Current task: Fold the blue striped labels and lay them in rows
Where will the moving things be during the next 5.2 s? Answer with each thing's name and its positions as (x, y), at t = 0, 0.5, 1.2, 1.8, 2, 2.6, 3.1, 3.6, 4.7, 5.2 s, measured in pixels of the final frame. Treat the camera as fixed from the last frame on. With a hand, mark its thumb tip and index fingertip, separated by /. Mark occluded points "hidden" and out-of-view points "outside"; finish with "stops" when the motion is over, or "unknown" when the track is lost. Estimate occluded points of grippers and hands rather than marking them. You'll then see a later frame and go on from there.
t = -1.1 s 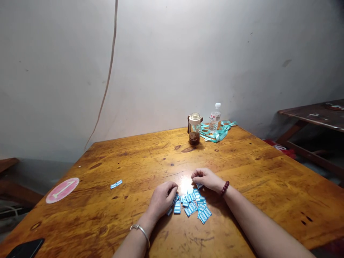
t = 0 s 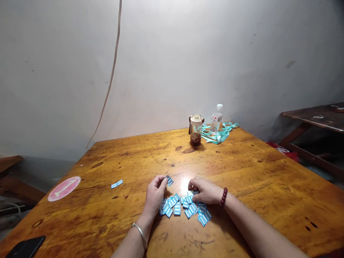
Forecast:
blue striped label: (170, 181) (165, 179) (162, 178) (163, 178) (169, 181) (170, 187) (172, 188) (171, 185) (179, 195) (158, 177)
blue striped label: hidden hidden hidden (172, 194) (180, 188) (183, 187) (180, 187) (180, 179) (177, 186) (159, 175)
left hand: (168, 179)/(169, 181) (163, 178)/(165, 177) (160, 177)/(162, 176) (161, 177)/(163, 176) (167, 180)/(169, 182) (177, 185)/(179, 190) (179, 187)/(179, 190) (175, 184)/(176, 185) (179, 188)/(180, 199) (159, 176)/(162, 179)
right hand: (195, 199)/(191, 191) (191, 189)/(189, 187) (180, 194)/(178, 192) (181, 194)/(178, 195) (184, 188)/(182, 189) (186, 186)/(184, 188) (184, 186)/(182, 187) (183, 177)/(184, 180) (180, 186)/(178, 185) (182, 180)/(179, 181)

